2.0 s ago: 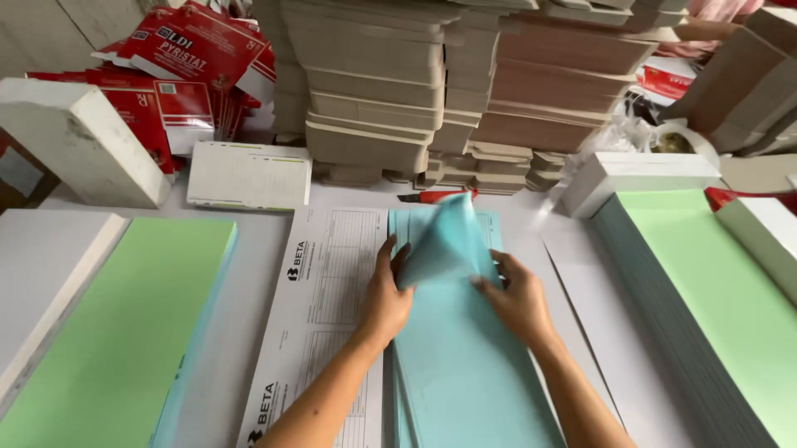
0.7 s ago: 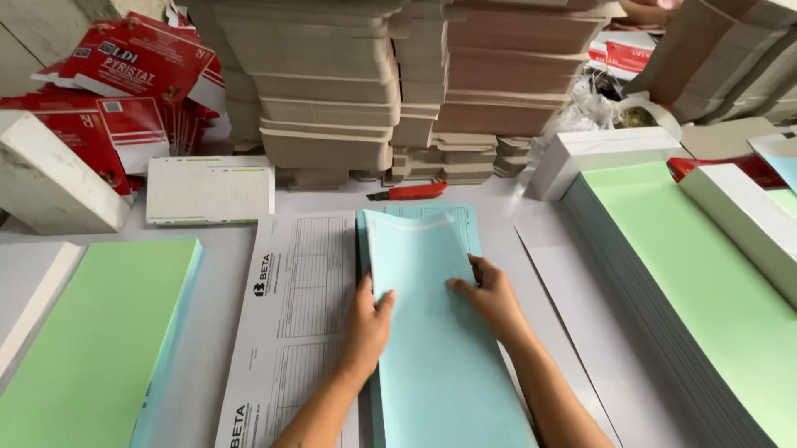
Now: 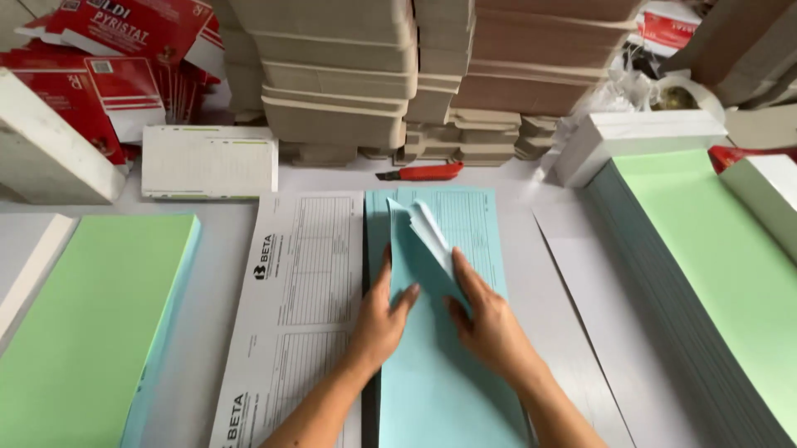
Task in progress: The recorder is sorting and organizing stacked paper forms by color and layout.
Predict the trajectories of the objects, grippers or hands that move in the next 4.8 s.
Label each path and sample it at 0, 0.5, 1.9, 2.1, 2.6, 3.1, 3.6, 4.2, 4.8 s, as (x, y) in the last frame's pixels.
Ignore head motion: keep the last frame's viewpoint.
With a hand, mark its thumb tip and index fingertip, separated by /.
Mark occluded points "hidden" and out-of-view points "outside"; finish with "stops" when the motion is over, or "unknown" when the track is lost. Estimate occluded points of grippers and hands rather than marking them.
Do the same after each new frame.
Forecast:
bundle of light blue paper sheets: (442, 355) (689, 405) outside outside outside outside outside outside outside
left hand: (415, 281)/(393, 242) (556, 403)/(556, 319) outside outside outside/(754, 302) outside/(784, 365) outside (786, 439)/(743, 380) outside
right hand: (458, 292)/(468, 241) outside outside outside outside outside outside outside outside

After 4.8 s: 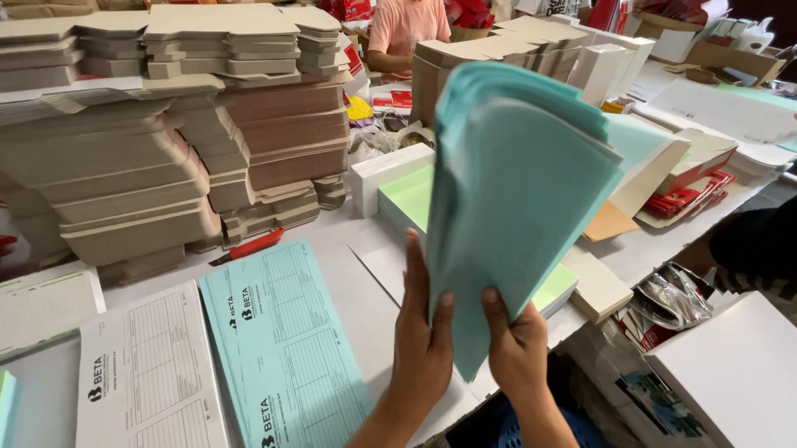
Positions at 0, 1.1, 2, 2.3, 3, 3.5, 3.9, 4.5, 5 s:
bundle of light blue paper sheets: (511, 212) (519, 235) (510, 204) (522, 241) (518, 224) (487, 227) (498, 218) (526, 231) (494, 210)
left hand: (453, 289)/(412, 236) (450, 314)/(422, 260) (429, 277)/(418, 274) (448, 320)/(429, 270) (463, 291)/(431, 245) (439, 276)/(405, 229) (444, 282)/(412, 237) (454, 297)/(425, 244) (436, 249)/(426, 222)
right hand: (489, 292)/(478, 280) (501, 304)/(488, 314) (507, 287)/(505, 287) (490, 310)/(488, 297) (501, 277)/(511, 263) (493, 283)/(499, 263) (475, 283)/(482, 264) (510, 281)/(510, 277) (505, 257)/(510, 244)

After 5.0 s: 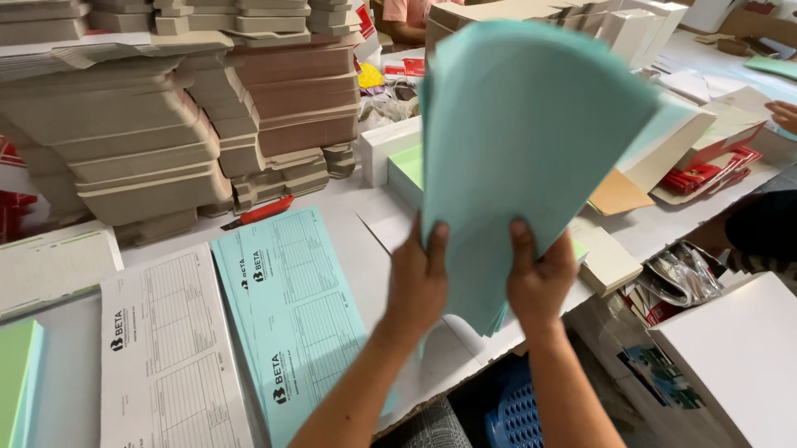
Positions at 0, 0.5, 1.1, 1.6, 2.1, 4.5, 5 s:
bundle of light blue paper sheets: (511, 174) (501, 182) (529, 202) (225, 320) outside (223, 429) (218, 445)
left hand: (450, 213)/(439, 186) (453, 257)/(426, 203) (455, 274)/(444, 227) (332, 441)/(316, 384) outside outside outside
right hand: (520, 224)/(525, 212) (496, 244)/(490, 232) (516, 250)/(517, 241) (330, 295)/(323, 257) (255, 400)/(235, 385) unknown

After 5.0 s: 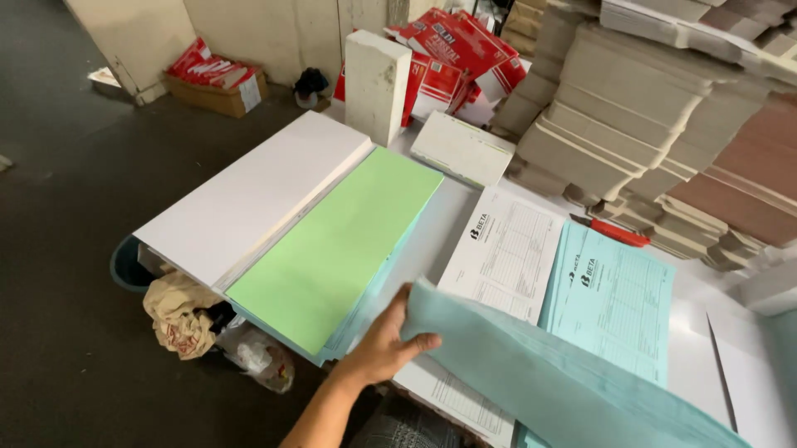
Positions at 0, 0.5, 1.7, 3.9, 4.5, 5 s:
bundle of light blue paper sheets: (560, 386) (590, 397) (561, 405) (623, 400) (537, 355) (551, 368)
left hand: (441, 334)/(433, 286) (452, 311)/(445, 277) (471, 333)/(474, 298) (484, 313)/(478, 282) (460, 290)/(454, 278) (408, 280)/(399, 281)

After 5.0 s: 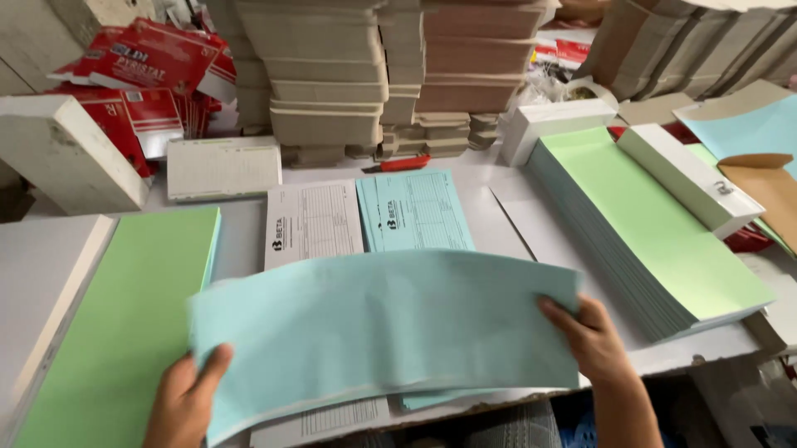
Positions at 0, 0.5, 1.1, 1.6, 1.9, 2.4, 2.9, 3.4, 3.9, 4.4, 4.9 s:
bundle of light blue paper sheets: (392, 330) (396, 314) (391, 326) (386, 327) (386, 325) (389, 329) (398, 308) (411, 337) (404, 342) (396, 319) (386, 334)
left hand: (227, 350)/(224, 355) (255, 354)/(228, 323) (258, 363)/(235, 327) (251, 371)/(233, 328) (267, 366)/(243, 326) (285, 353)/(257, 327) (278, 312)/(255, 296) (298, 340)/(283, 326) (267, 345)/(262, 368) (252, 362)/(229, 342) (255, 371)/(235, 345)
right hand: (542, 303)/(529, 304) (537, 303)/(545, 286) (527, 309)/(534, 283) (523, 323)/(526, 283) (517, 321)/(524, 284) (533, 322)/(528, 286) (512, 280)/(519, 260) (506, 314)/(503, 289) (524, 316)/(520, 301) (533, 323)/(536, 310) (521, 324)/(531, 310)

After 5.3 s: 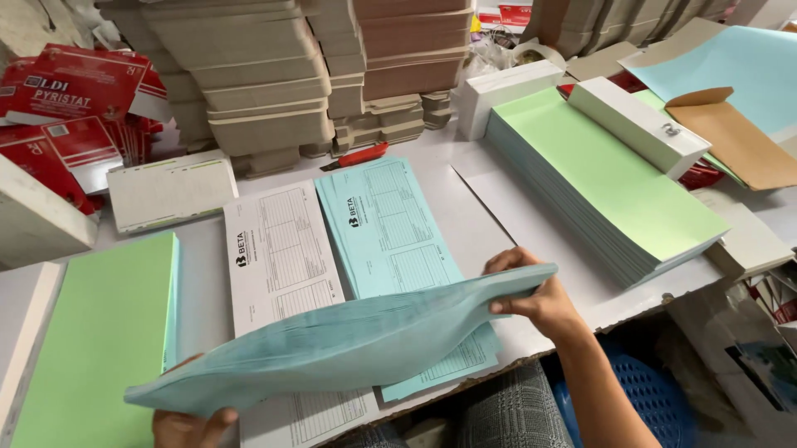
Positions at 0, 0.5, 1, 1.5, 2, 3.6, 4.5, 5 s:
bundle of light blue paper sheets: (355, 342) (359, 336) (363, 322) (357, 350) (376, 359) (369, 344) (370, 340) (368, 336)
left hand: (233, 399)/(207, 367) (249, 387)/(216, 352) (198, 361)/(179, 351) (267, 352)/(248, 341) (285, 366)/(266, 352) unknown
right hand: (488, 307)/(496, 281) (488, 316)/(495, 284) (498, 279)/(506, 262) (449, 313)/(445, 289) (467, 321)/(460, 291) (501, 318)/(506, 300) (522, 313)/(517, 279) (471, 282)/(478, 258)

